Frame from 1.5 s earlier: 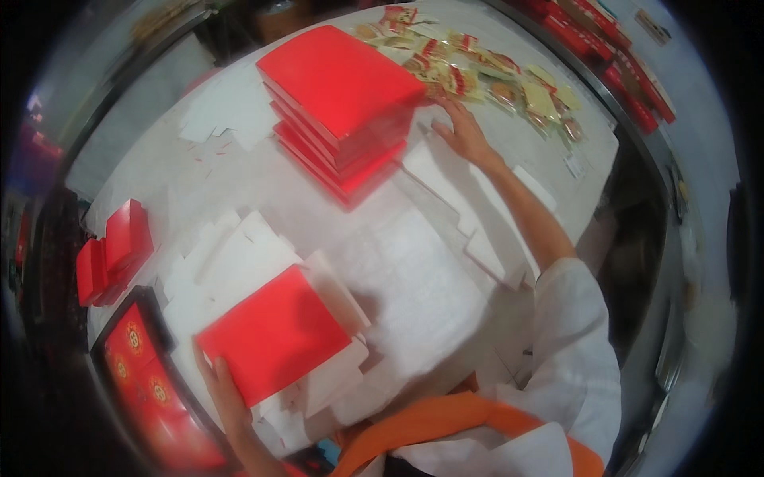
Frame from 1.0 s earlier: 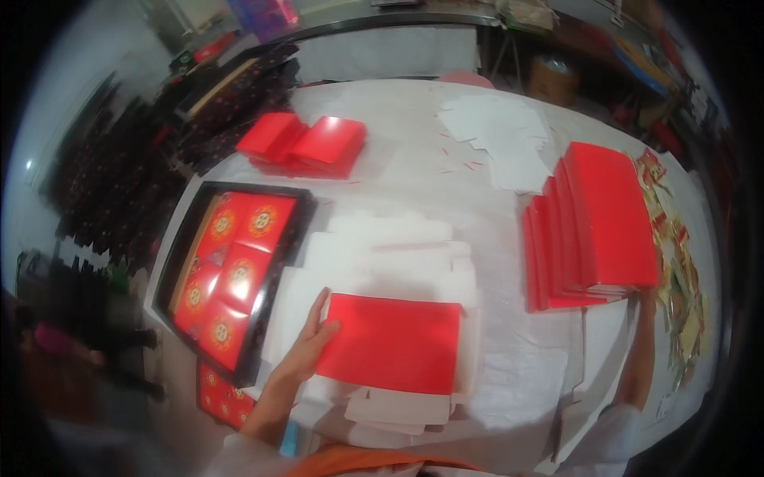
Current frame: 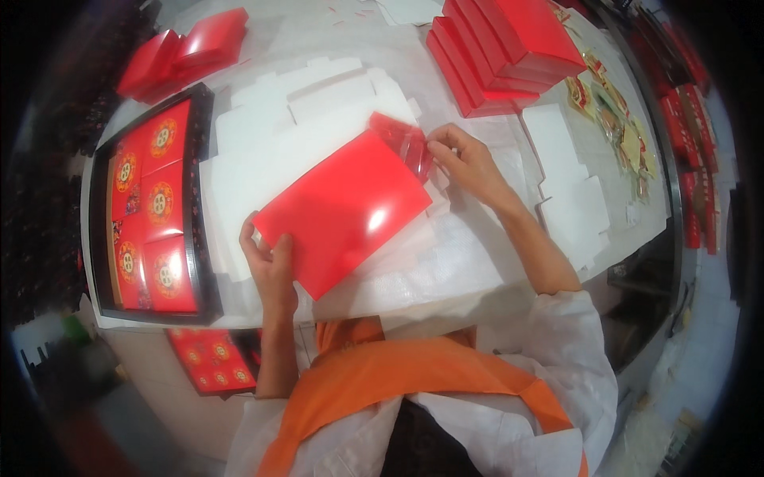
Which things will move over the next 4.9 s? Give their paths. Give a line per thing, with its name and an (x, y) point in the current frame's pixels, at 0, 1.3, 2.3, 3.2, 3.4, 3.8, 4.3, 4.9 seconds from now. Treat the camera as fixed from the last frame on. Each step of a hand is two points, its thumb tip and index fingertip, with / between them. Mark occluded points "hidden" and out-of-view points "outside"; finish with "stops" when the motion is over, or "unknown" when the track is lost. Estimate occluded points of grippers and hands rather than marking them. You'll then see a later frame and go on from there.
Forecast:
red cardboard box: (343, 212) (393, 312) (390, 302) (387, 298) (385, 299) (389, 300) (375, 290) (551, 7)
left hand: (286, 232)/(257, 215) (352, 287)/(342, 259) (354, 271)/(349, 256) (345, 273)/(349, 260) (344, 276)/(345, 259) (341, 277)/(346, 270) (317, 275)/(311, 261) (248, 218)/(232, 196)
right hand: (437, 146)/(430, 140) (446, 270)/(445, 263) (436, 257)/(424, 249) (436, 250)/(415, 250) (434, 249)/(414, 249) (432, 256)/(417, 256) (414, 321)/(426, 270) (611, 30)/(599, 22)

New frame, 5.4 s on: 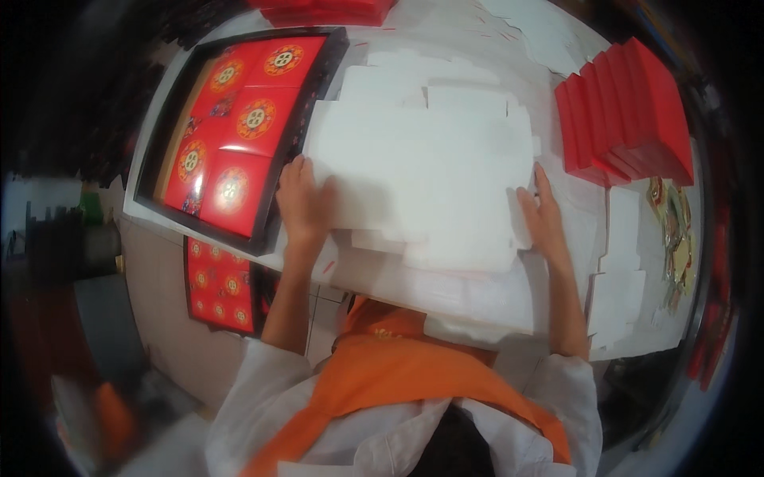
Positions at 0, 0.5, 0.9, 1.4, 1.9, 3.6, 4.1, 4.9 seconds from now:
red and white cardboard box blank: (420, 176) (428, 180) (461, 187) (479, 254) (474, 261) (459, 298) (457, 302) (459, 259)
left hand: (327, 180)/(305, 160) (327, 165)/(300, 137) (343, 215)/(347, 180) (399, 216)/(433, 175) (395, 238)/(411, 219) (460, 275)/(459, 256) (462, 277)/(460, 259) (460, 218)/(452, 199)
right hand: (529, 189)/(545, 162) (534, 200)/(551, 176) (575, 235)/(585, 210) (550, 237)/(553, 207) (548, 235)/(547, 210) (494, 265)/(476, 241) (489, 273)/(476, 245) (506, 300)/(505, 244)

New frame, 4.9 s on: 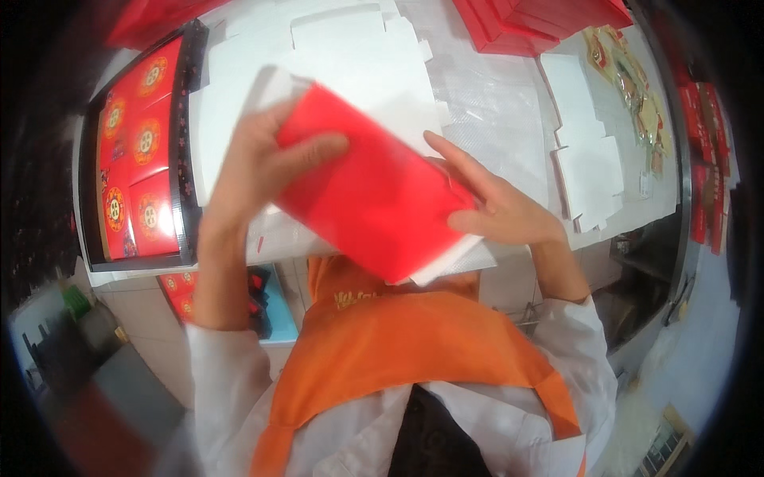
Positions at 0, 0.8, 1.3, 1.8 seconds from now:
red and white cardboard box blank: (368, 181) (317, 73) (322, 84) (328, 80)
left hand: (340, 135)/(329, 120) (375, 141)/(359, 118) (385, 149)/(362, 120) (383, 152)/(371, 129)
right hand: (444, 208)/(421, 145) (409, 136)/(402, 92) (416, 130)/(403, 96) (414, 138)/(404, 100)

